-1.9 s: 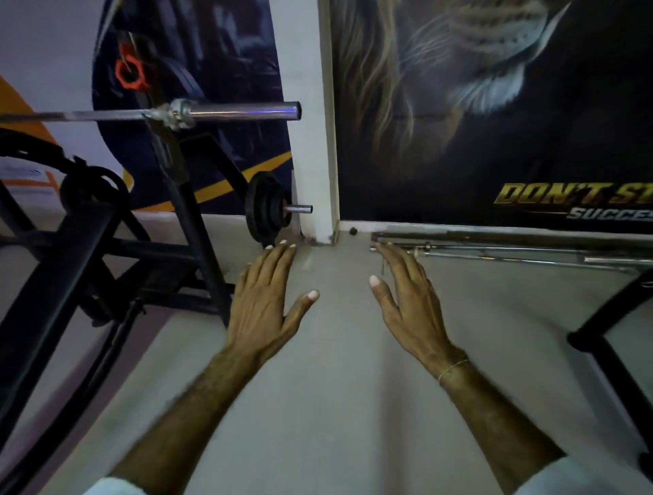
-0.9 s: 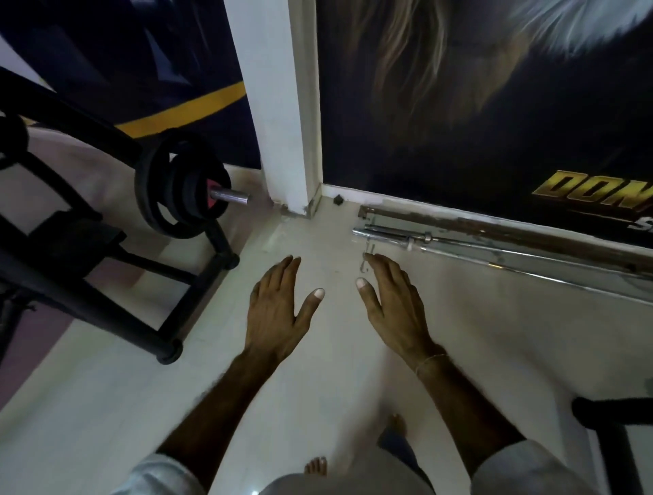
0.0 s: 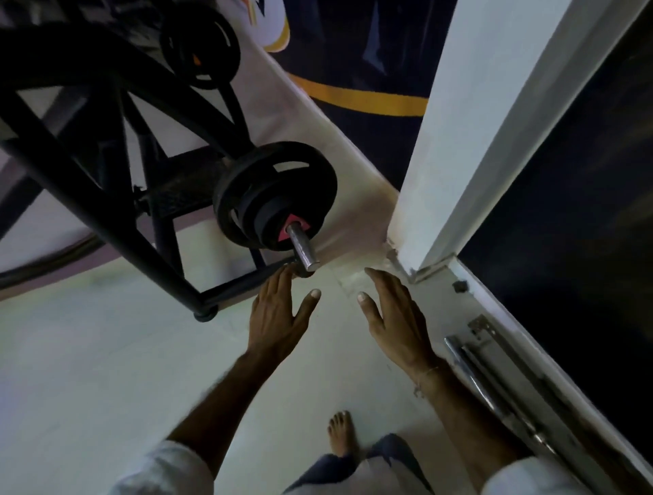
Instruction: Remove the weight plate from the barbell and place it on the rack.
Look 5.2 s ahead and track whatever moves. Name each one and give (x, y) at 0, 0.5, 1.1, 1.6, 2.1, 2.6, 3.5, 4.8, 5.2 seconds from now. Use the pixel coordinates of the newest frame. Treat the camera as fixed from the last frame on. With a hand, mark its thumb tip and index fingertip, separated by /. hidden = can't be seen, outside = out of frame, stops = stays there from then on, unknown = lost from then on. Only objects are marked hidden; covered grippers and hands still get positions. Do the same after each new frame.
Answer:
small black weight plate with pink triangle: (287, 225) (287, 225) (292, 223) (305, 249) (327, 292) (194, 285) outside outside outside
left hand: (316, 291)/(294, 267) (287, 229)/(259, 221) (281, 231)/(261, 232) (289, 258)/(276, 250) (310, 307)/(288, 302) (98, 388)/outside unknown
right hand: (362, 294)/(368, 269) (320, 227)/(325, 198) (305, 219)/(319, 202) (322, 245)/(328, 226) (345, 282)/(357, 254) (261, 313)/(282, 164) unknown

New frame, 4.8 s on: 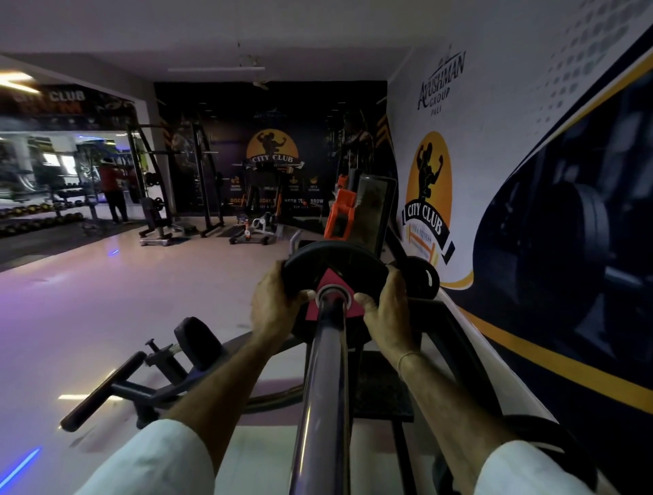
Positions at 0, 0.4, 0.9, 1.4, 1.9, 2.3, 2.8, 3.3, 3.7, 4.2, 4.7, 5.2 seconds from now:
left hand: (312, 292)/(293, 265) (313, 296)/(287, 261) (414, 312)/(386, 258) (636, 470)/(578, 402) outside/(540, 465) outside/(487, 490) outside outside outside outside unknown
right hand: (357, 294)/(384, 267) (358, 298)/(384, 264) (475, 312)/(486, 272) outside outside/(614, 473) outside outside outside outside outside unknown

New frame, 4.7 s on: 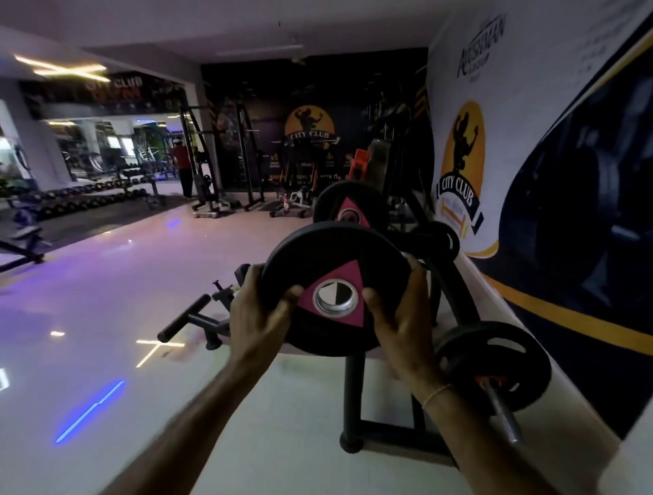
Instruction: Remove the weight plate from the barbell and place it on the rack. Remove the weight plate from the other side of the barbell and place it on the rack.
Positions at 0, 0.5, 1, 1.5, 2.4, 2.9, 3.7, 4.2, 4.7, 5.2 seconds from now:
small black weight plate with pink triangle: (335, 291) (330, 268) (340, 241) (346, 220) (344, 218) (344, 218) hidden hidden hidden hidden
left hand: (298, 288)/(283, 276) (300, 257)/(288, 247) (316, 233)/(304, 208) (328, 215)/(315, 197) (312, 194)/(295, 178) (171, 245)/(154, 226) (98, 288)/(86, 285) (88, 273)/(82, 273) (87, 249)/(84, 249) (117, 227)/(117, 228)
right hand: (369, 285)/(399, 252) (349, 259)/(384, 235) (358, 239)/(382, 206) (360, 219)/(381, 190) (342, 183)/(355, 166) (204, 241)/(210, 235) (127, 282)/(133, 282) (114, 264)/(119, 263) (112, 248)/(116, 248) (135, 225)/(141, 228)

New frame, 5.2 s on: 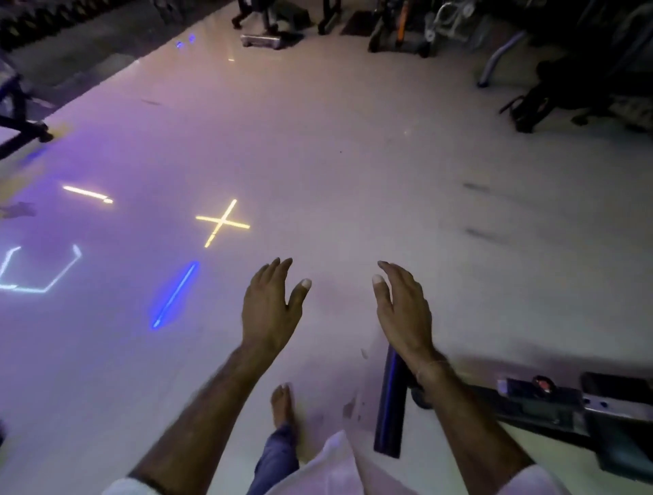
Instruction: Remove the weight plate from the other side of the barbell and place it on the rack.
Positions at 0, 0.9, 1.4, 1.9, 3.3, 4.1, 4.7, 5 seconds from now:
left hand: (305, 280)/(286, 262) (450, 87)/(446, 83) (568, 58)/(568, 56) outside outside outside outside outside
right hand: (380, 278)/(379, 263) (490, 101)/(494, 105) (595, 67)/(602, 78) outside outside outside outside outside

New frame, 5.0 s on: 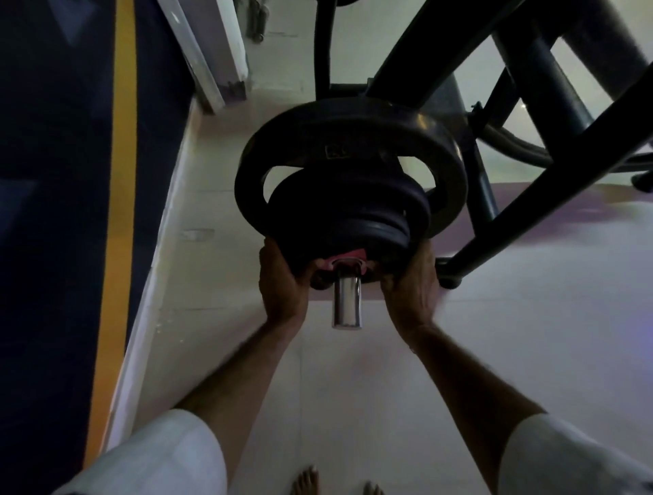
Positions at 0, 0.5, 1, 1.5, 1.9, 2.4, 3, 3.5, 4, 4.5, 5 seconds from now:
small black weight plate with pink triangle: (347, 255) (343, 319) outside hidden hidden hidden hidden hidden hidden hidden hidden
left hand: (323, 257)/(285, 241) (323, 333)/(293, 322) outside unknown
right hand: (382, 261)/(403, 243) (384, 331)/(401, 303) outside unknown

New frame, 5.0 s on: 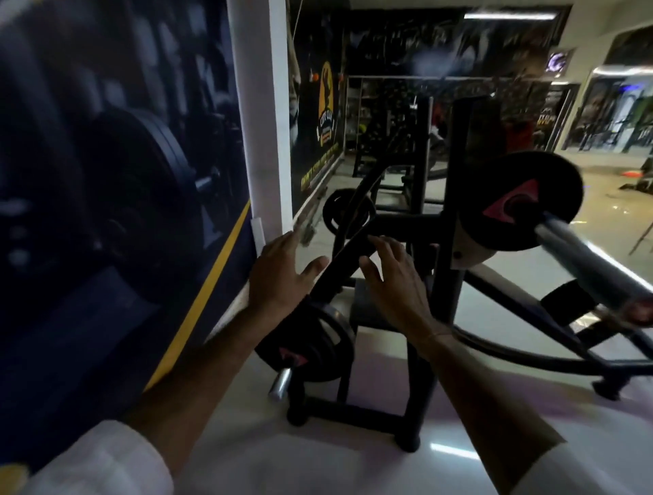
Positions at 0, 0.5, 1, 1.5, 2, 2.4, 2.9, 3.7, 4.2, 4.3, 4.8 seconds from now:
small black weight plate with pink triangle: (295, 353) (295, 353) (290, 352) (290, 359) (278, 382) (263, 409) (291, 416) outside outside outside (586, 255)
left hand: (326, 255)/(300, 228) (267, 311)/(255, 296) (275, 347)/(263, 337) (276, 354)/(262, 338) (264, 370)/(256, 372) (248, 399)/(237, 397) (251, 411)/(239, 377) outside/(628, 277) outside/(594, 259) outside/(592, 259) (596, 232)/(534, 196)
right hand: (363, 257)/(370, 236) (301, 322)/(313, 304) (300, 360)/(314, 344) (302, 361)/(314, 350) (297, 384)/(305, 371) (282, 409)/(294, 399) (326, 421)/(354, 395) outside outside outside (638, 253)/outside

